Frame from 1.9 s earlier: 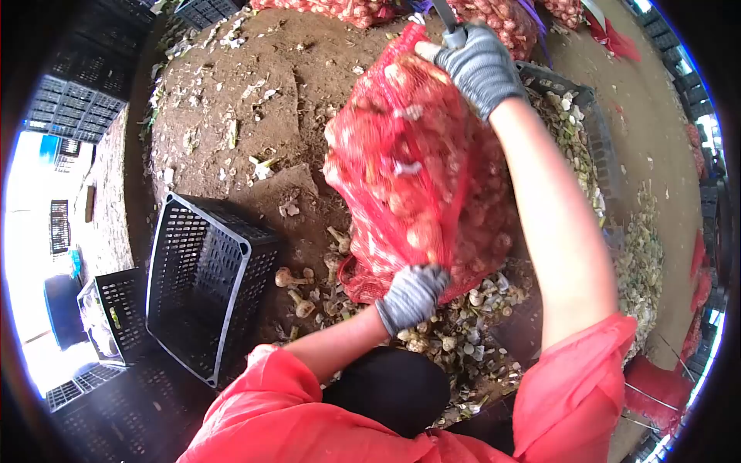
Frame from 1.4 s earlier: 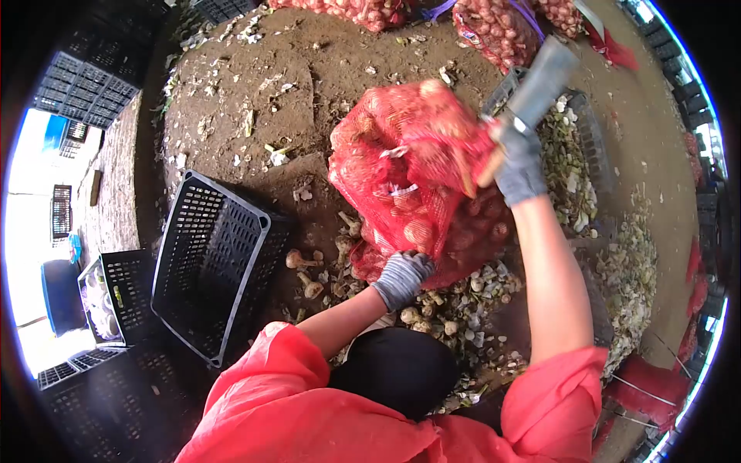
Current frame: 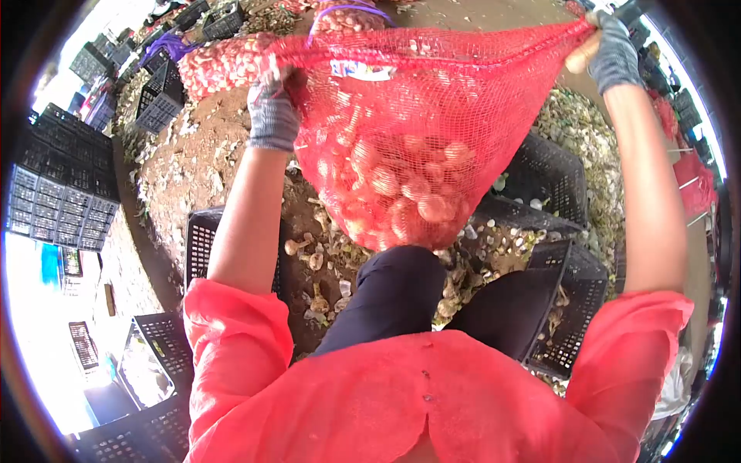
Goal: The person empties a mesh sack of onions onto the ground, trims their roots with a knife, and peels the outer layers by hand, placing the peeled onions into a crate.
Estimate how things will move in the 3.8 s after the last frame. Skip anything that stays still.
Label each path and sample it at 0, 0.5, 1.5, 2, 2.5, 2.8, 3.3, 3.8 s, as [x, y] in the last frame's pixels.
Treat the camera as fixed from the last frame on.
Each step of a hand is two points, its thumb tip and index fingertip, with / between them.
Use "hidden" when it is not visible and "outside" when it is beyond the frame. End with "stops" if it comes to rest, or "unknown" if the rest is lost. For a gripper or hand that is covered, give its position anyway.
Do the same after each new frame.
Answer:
red mesh sack: [405, 133] [428, 194] [406, 136] [379, 128] [371, 119] [393, 128] [357, 154] [362, 105]
broad knife with wooden handle: [619, 17] [568, 60] [458, 154] [423, 126] [414, 97] [469, 122] [411, 134] [491, 61]
left hand: [279, 60]/[283, 59] [426, 161]/[457, 161] [363, 53]/[356, 46] [359, 41]/[344, 33] [324, 145]/[304, 107] [260, 152]/[258, 116] [291, 173]/[293, 169] [265, 75]/[273, 69]
right hand: [593, 10]/[588, 12] [535, 27]/[530, 32] [435, 167]/[440, 167] [408, 151]/[419, 150] [411, 117]/[413, 122] [479, 141]/[488, 135] [397, 157]/[405, 153] [466, 77]/[463, 77]

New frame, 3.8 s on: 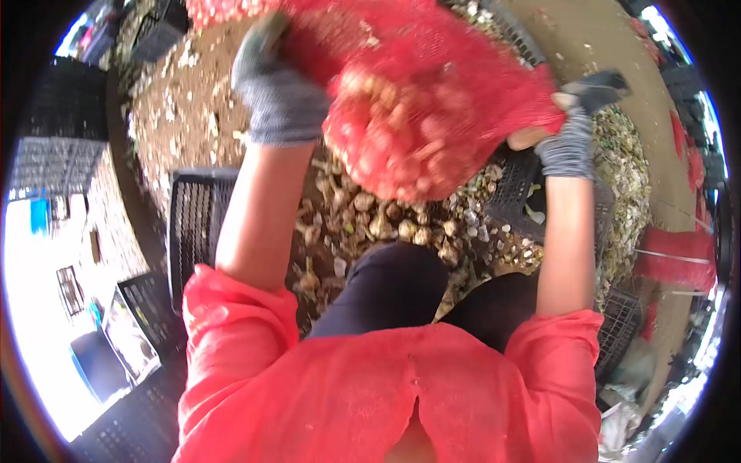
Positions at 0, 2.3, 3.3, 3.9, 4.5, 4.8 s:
red mesh sack: [417, 98] hidden [451, 110] [443, 67] [476, 46] [501, 68]
broad knife with wooden handle: [593, 93] hidden [591, 92] [665, 73] hidden hidden

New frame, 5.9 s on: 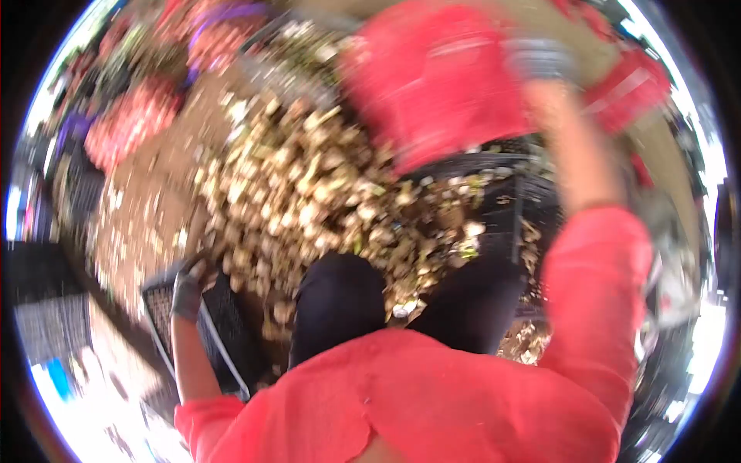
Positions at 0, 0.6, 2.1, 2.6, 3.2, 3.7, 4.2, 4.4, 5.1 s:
red mesh sack: [438, 81] [583, 136] stops
broad knife with wooden handle: [378, 97] [531, 166] [500, 236] [452, 240] [418, 265] [442, 252] [500, 223] [482, 220] [480, 219]
onion bulb with stalk: hidden hidden [467, 270] [438, 251] [426, 246] [447, 244] [442, 249] [453, 263] [427, 260]
left hand: [201, 265]/[207, 255] [334, 201]/[326, 179] [463, 247]/[466, 258] [448, 266]/[440, 236] [412, 240]/[424, 243] [453, 268]/[453, 253] [429, 232]/[451, 234] [457, 289]/[457, 236] [433, 246]/[430, 243]
right hand: [466, 102]/[478, 113] [518, 196]/[522, 201] [478, 267]/[478, 270] [469, 269]/[477, 262] [454, 277]/[454, 271] [464, 273]/[469, 264] [490, 253]/[487, 250] [466, 261]/[467, 251] [468, 261]/[480, 253]

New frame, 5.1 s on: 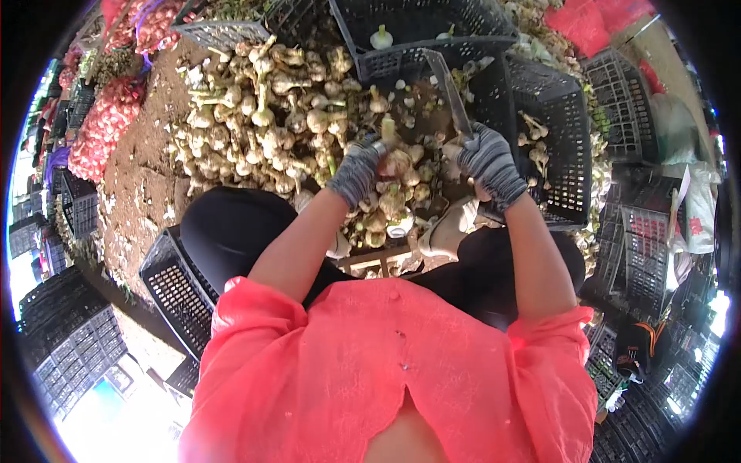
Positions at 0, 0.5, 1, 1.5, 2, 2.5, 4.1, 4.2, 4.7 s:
broad knife with wooden handle: [450, 98] [447, 155] [437, 128] [457, 113] [439, 71] [397, 164] [451, 105] [453, 99] [417, 142]
onion bulb with stalk: [393, 160] [377, 155] [360, 160] [399, 144] hidden hidden hidden hidden hidden
onion bulb with stalk: [468, 128] [468, 128] [468, 128] [469, 127] [399, 86] [401, 128] [422, 152] [424, 152] [418, 163]
left hand: [394, 141]/[394, 140] [374, 130]/[375, 141] [374, 162]/[357, 150] [408, 141]/[391, 140] [402, 100]/[397, 84] [368, 129]/[388, 127] [415, 161]/[422, 136] [432, 178]/[419, 133] [429, 145]/[433, 142]
right hand: [444, 152]/[462, 143] [442, 169]/[451, 167] [434, 154]/[446, 153] [447, 142]/[459, 140] [411, 119]/[416, 111] [447, 178]/[449, 159] [438, 156]/[445, 158] [436, 151]/[445, 150] [443, 166]/[449, 145]

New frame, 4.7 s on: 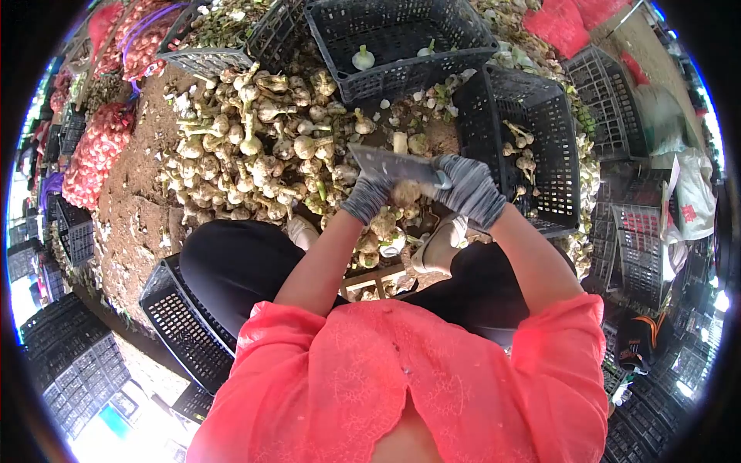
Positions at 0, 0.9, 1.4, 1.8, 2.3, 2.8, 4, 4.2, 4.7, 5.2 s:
broad knife with wooden handle: [402, 167] [445, 130] [430, 104] [437, 112] [394, 183] [478, 143] [418, 163] [471, 147] [434, 133] [423, 107]
onion bulb with stalk: hidden [310, 133] [357, 145] [427, 167] [397, 160] [405, 165] [419, 187] [412, 175] hidden hidden
onion bulb with stalk: hidden hidden hidden hidden hidden hidden hidden hidden [271, 142] [402, 149]
left hand: [414, 169]/[418, 165] [341, 146]/[335, 131] [352, 132]/[359, 139] [439, 195]/[421, 140] [385, 159]/[393, 155] [419, 191]/[407, 151] [421, 170]/[419, 162] [408, 152]/[408, 144] [286, 160]/[287, 149] [406, 160]/[403, 130]
right hand: [429, 189]/[434, 167] [469, 161]/[483, 151] [447, 150]/[466, 148] [440, 161]/[453, 161] [450, 193]/[444, 179] [479, 173]/[480, 169] [463, 183]/[466, 173] [490, 182]/[498, 176] [464, 165]/[473, 152] [432, 159]/[451, 159]

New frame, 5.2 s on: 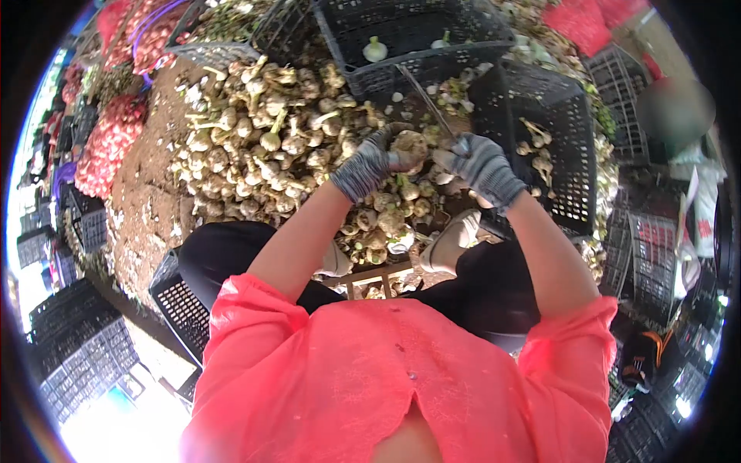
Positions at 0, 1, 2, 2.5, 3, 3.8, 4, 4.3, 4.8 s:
broad knife with wooden handle: [430, 104] [476, 148] [435, 184] [448, 111] [415, 149] [467, 145] [446, 110] [418, 76] hidden
onion bulb with stalk: [408, 148] [415, 167] [422, 176] [435, 181] [415, 185] hidden hidden hidden hidden
left hand: [410, 160]/[410, 127] [423, 189]/[419, 152] [407, 158]/[429, 168] [445, 212]/[429, 139] [417, 165]/[415, 158] [423, 156]/[421, 154] [435, 158]/[432, 155] [428, 145]/[425, 140] [416, 128]/[414, 119]
right hand: [438, 159]/[459, 159] [502, 178]/[502, 167] [486, 197]/[479, 177] [439, 185]/[444, 162] [453, 188]/[459, 169] [490, 215]/[489, 197] [471, 179]/[471, 164] [448, 138]/[453, 134] [474, 134]/[479, 130]

